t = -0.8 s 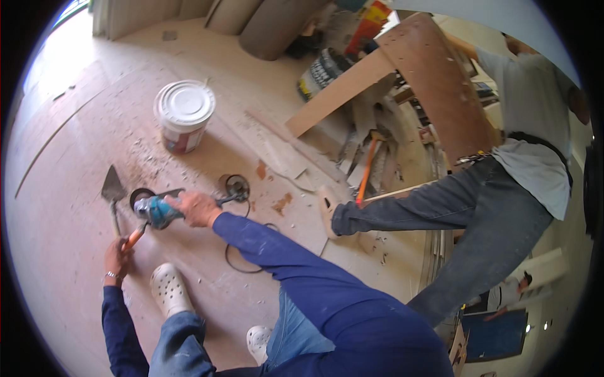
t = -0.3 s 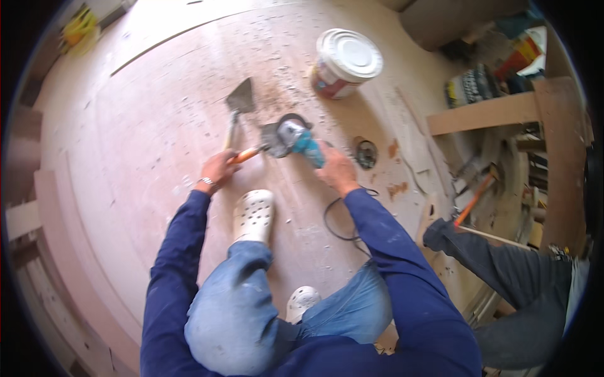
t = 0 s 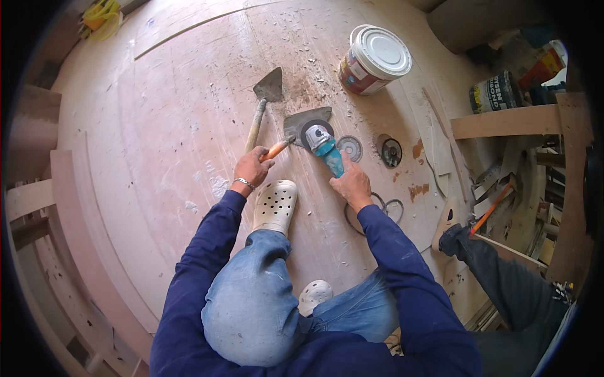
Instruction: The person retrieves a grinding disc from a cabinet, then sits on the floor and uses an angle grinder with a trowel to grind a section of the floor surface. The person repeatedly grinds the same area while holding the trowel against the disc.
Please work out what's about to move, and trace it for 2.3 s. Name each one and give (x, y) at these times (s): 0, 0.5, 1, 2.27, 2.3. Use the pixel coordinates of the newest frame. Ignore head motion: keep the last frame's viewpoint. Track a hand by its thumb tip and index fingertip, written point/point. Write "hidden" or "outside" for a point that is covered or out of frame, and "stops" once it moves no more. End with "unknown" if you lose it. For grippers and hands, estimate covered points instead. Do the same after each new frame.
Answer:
teal angle grinder: (327, 150) (321, 155) (339, 128) (401, 190) (402, 191)
orange-handled trowel: (292, 139) (292, 139) (292, 141) (300, 147) (300, 147)
left hand: (272, 161)/(265, 152) (281, 165)/(272, 157) (281, 166)/(272, 158) (375, 241)/(359, 228) (377, 242)/(360, 230)
right hand: (336, 180)/(345, 152) (328, 185)/(339, 158) (343, 156)/(355, 131) (391, 195)/(388, 194) (393, 197)/(390, 196)

